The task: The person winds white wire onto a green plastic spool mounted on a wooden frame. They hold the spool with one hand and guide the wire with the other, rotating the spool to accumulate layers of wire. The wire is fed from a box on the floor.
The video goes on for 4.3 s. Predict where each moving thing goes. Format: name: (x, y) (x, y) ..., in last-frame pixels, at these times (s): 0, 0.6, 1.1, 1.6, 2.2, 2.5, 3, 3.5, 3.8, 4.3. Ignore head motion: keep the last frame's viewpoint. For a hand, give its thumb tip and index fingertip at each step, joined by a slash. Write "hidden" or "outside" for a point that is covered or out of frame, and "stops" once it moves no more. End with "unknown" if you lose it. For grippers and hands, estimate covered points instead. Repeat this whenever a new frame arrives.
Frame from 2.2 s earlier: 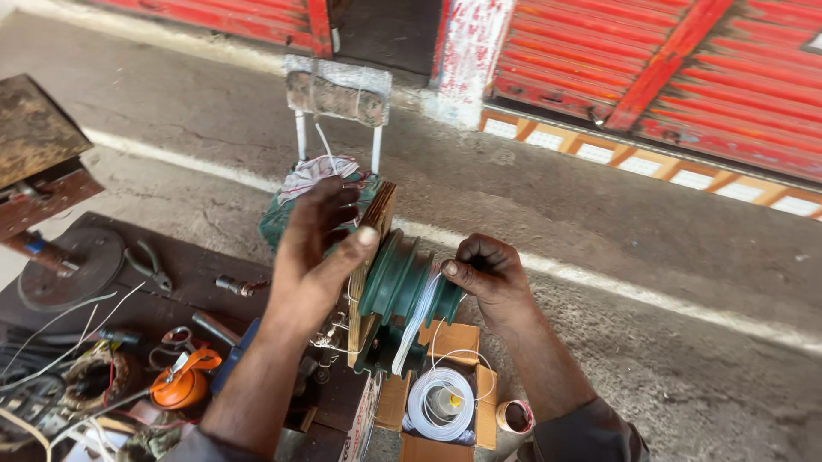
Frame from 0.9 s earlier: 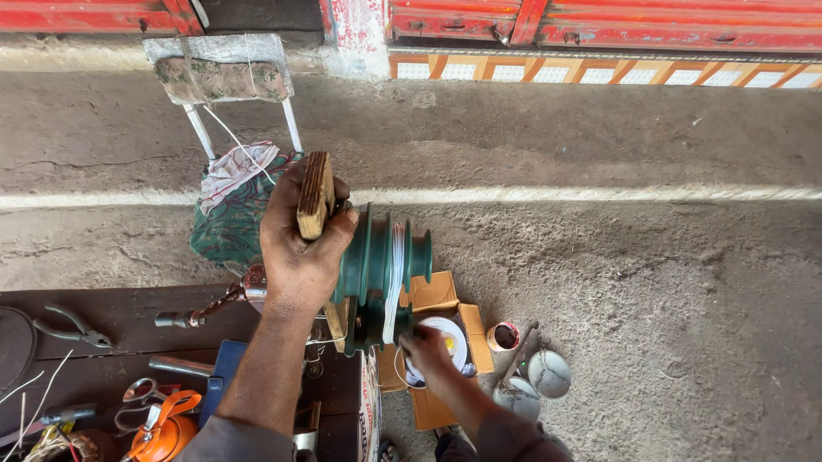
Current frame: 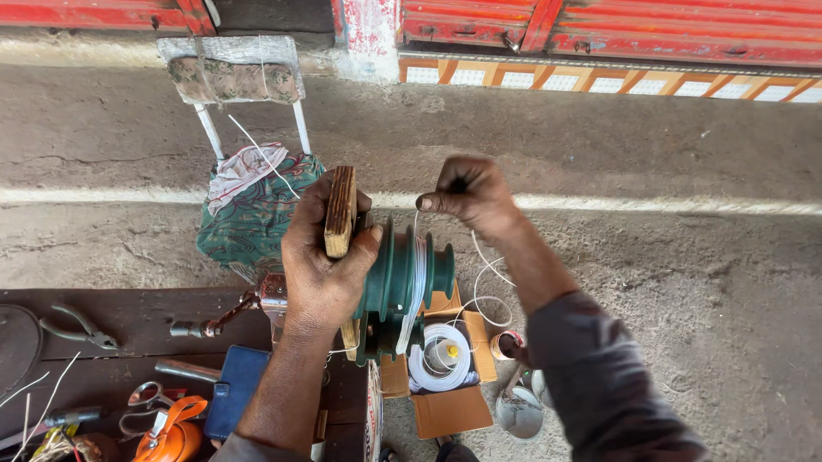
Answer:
white wire: (416, 285) (414, 291) (409, 280) (403, 288) (405, 334) (420, 294) (428, 295) (419, 297) (423, 291) (432, 291)
right hand: (424, 206)/(444, 202) (422, 245)/(429, 251) (415, 260)/(418, 264) (404, 355)/(405, 366) (408, 292)/(436, 286) (413, 199)/(425, 196) (412, 292)/(399, 302) (401, 358)/(418, 368) (421, 163)/(439, 164) (391, 379)/(397, 391)

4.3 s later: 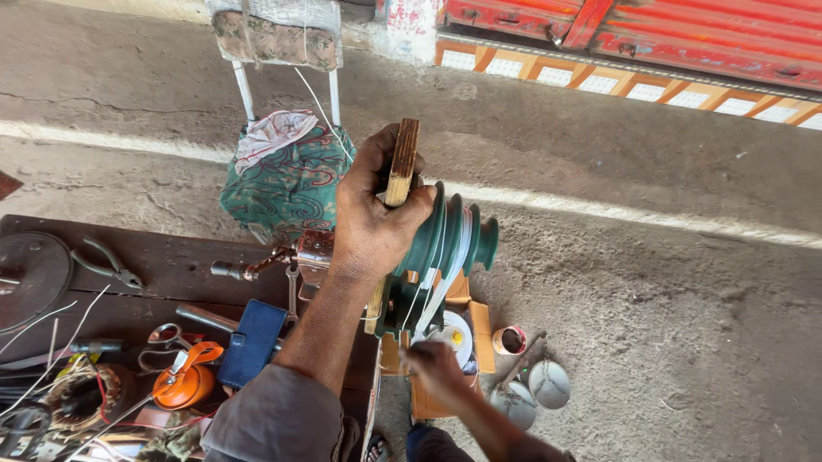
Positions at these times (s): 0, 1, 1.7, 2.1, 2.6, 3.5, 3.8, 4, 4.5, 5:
white wire: (450, 269) (453, 270) (448, 270) (450, 272) (449, 270) (436, 273) (434, 265) (431, 266) (440, 261) (431, 266)
right hand: (400, 350)/(404, 362) (411, 329)/(419, 324) (444, 181)/(459, 173) (408, 348)/(419, 365) (463, 178)/(494, 167) (450, 277)/(463, 270) (434, 193)/(442, 199) (413, 246)/(415, 258) (455, 299)/(468, 306) (411, 246)/(415, 264)

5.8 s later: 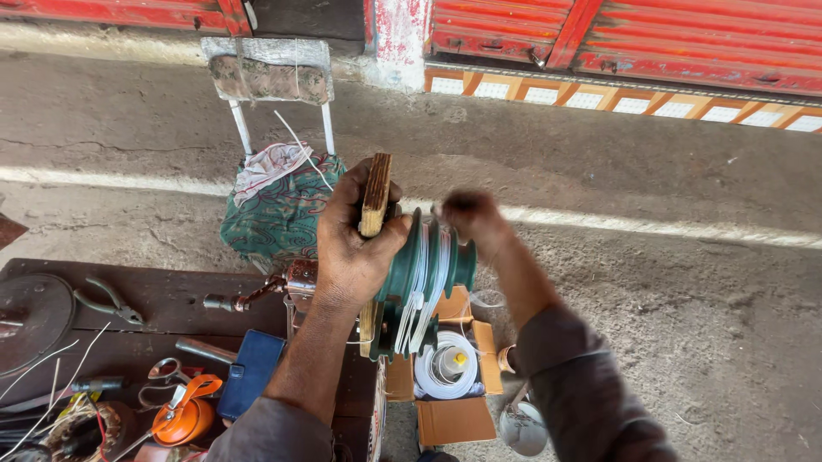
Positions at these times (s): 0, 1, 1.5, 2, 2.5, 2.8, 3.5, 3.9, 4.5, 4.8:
white wire: (420, 282) (415, 290) (416, 292) (409, 287) (386, 299) (364, 294) (366, 369) (423, 368) (488, 333) (470, 407)
left hand: (407, 221)/(384, 167) (405, 224)/(381, 168) (407, 226)/(385, 169) (409, 226)/(386, 171) (403, 221)/(386, 183) (384, 267)/(360, 224) (414, 384)/(416, 376) (426, 380)/(409, 367) (427, 353)/(435, 354) (416, 359)/(421, 356)
right hand: (426, 209)/(434, 211) (409, 316)/(427, 307) (420, 221)/(425, 218) (421, 310)/(417, 307) (421, 386)/(425, 396) (432, 386)/(444, 397) (472, 397)/(473, 395) (462, 432)/(462, 421) (510, 351)/(512, 341) (507, 356)/(500, 352)

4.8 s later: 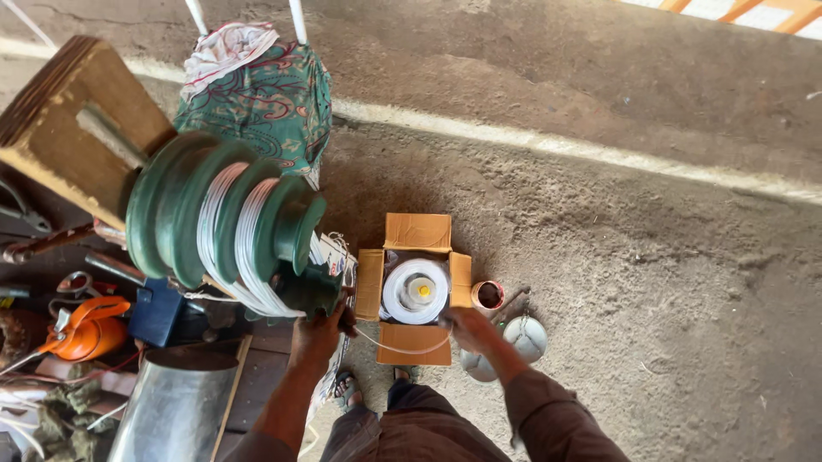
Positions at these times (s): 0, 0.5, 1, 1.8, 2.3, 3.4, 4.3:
green stepped spool on wooden frame: (190, 218) (190, 218) (190, 218) (190, 218) (206, 214) (157, 214) (101, 225)
white wire: (401, 350) (406, 351) (411, 346) (302, 288) (303, 243) (260, 250) (358, 227)
left hand: (342, 299)/(351, 295) (348, 301)/(358, 298) (355, 297)/(364, 295) (360, 300)/(370, 302) (313, 323)/(309, 317) (249, 292)/(244, 274) (244, 302)/(237, 286)
right hand: (458, 301)/(452, 295) (463, 301)/(455, 297) (474, 299)/(468, 297) (378, 285)/(363, 264) (359, 242)/(359, 253) (260, 328)/(276, 344) (345, 270)/(338, 267)

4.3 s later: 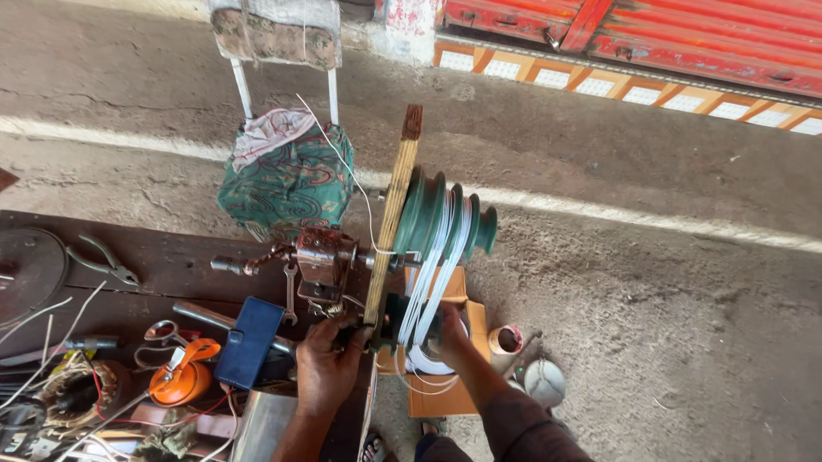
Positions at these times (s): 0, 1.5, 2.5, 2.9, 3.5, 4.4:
right hand: (418, 308)/(410, 306) (396, 385)/(410, 389) (397, 354)/(400, 367) (432, 277)/(471, 271) (421, 289)/(412, 290) (446, 172)/(453, 179)

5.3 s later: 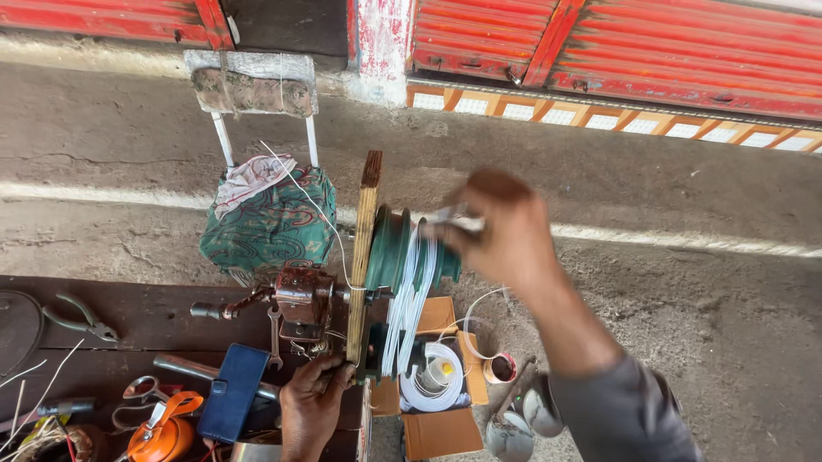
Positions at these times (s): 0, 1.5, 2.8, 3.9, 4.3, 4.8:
right hand: (436, 226)/(453, 222) (410, 270)/(410, 260) (397, 347)/(390, 341) (410, 325)/(395, 335) (393, 390)/(409, 394) (415, 222)/(417, 219)

